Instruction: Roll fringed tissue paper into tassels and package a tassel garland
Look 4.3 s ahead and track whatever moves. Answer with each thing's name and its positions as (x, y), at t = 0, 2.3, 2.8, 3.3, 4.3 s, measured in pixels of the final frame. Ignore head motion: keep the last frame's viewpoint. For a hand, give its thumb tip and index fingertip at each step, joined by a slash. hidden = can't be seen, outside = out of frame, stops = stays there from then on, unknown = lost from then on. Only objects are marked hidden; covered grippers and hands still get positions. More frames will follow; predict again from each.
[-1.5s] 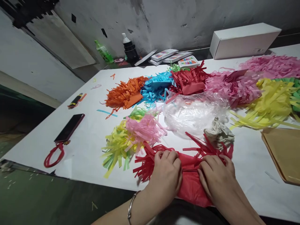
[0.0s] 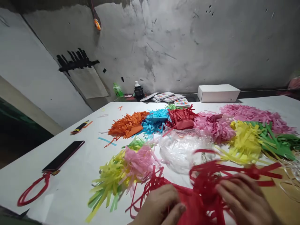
red fringed tissue paper tassel: (202, 186) hidden hidden (192, 173) (186, 182)
left hand: (184, 206)/(185, 213) (180, 145)/(184, 148) (185, 145)/(186, 145) (195, 169)/(193, 169) (186, 178)/(193, 178)

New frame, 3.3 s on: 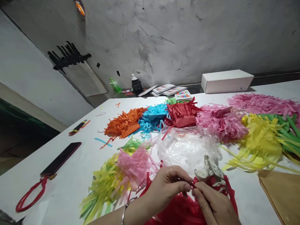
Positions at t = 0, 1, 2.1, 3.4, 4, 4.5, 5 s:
red fringed tissue paper tassel: (192, 186) (185, 197) (144, 172) stops
red fringed tissue paper tassel: (180, 212) (180, 212) outside outside outside outside outside
left hand: (195, 189)/(193, 185) (184, 194)/(193, 194) (163, 203)/(160, 183) outside (164, 223)/outside (166, 216)/(169, 214) (166, 216)/(169, 213)
right hand: (196, 193)/(191, 198) (190, 200)/(185, 194) outside outside outside (221, 221)/(212, 206) outside/(269, 216)

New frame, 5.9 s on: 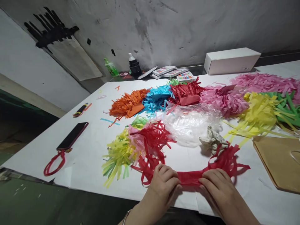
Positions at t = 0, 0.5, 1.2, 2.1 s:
left hand: (179, 182)/(181, 187) (175, 172)/(174, 177) (179, 180)/(177, 185) (178, 175)/(182, 180)
right hand: (203, 183)/(198, 183) (199, 174)/(194, 170) (203, 175)/(198, 179) (190, 178)/(185, 181)

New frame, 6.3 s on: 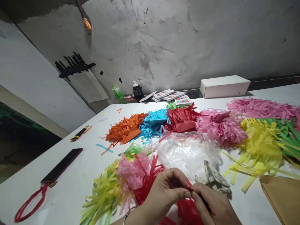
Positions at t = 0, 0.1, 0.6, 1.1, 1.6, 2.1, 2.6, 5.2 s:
red fringed tissue paper tassel: (190, 191) (190, 193) (192, 202) (192, 204) (192, 206) (189, 201) (188, 198) (121, 167)
left hand: (195, 197)/(185, 189) (196, 199)/(187, 194) (197, 207)/(191, 205) (195, 212)/(192, 215) (196, 212)/(192, 211) (183, 202)/(189, 202) (183, 201)/(190, 200) (141, 217)/(150, 201)
right hand: (194, 194)/(190, 202) (193, 198)/(191, 206) (193, 203)/(196, 217) (194, 204)/(196, 221) (193, 208)/(196, 224) (193, 203)/(191, 214) (194, 202)/(191, 212) unknown

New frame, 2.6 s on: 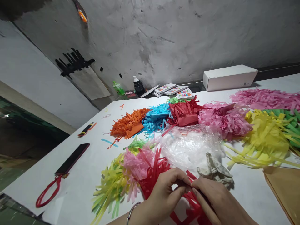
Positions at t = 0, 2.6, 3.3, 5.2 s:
red fringed tissue paper tassel: (191, 187) (124, 162) stops
left hand: (186, 190)/(192, 189) (146, 204)/(154, 190) outside/(173, 222) (153, 117)/(156, 115)

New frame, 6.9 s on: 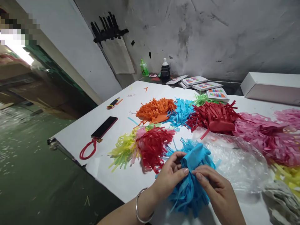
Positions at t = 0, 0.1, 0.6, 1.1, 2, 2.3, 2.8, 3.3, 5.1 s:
stack of blue fringed tissue paper: (191, 174) (192, 174) (192, 172) (192, 172) (194, 176) (194, 177) (195, 178) (195, 178) (183, 97)
left hand: (189, 172)/(187, 157) (191, 172)/(188, 157) (191, 171)/(188, 159) (191, 172)/(189, 159) (191, 175)/(192, 164) (191, 177)/(197, 169) (192, 177)/(196, 172) (185, 180)/(199, 174) (179, 77)/(181, 78)
right hand: (196, 175)/(192, 178) (197, 176)/(194, 181) (196, 176)/(191, 177) (198, 174)/(197, 182) (212, 173)/(207, 171) (215, 172)/(211, 170) (204, 182)/(203, 165) (209, 174)/(204, 175) unknown

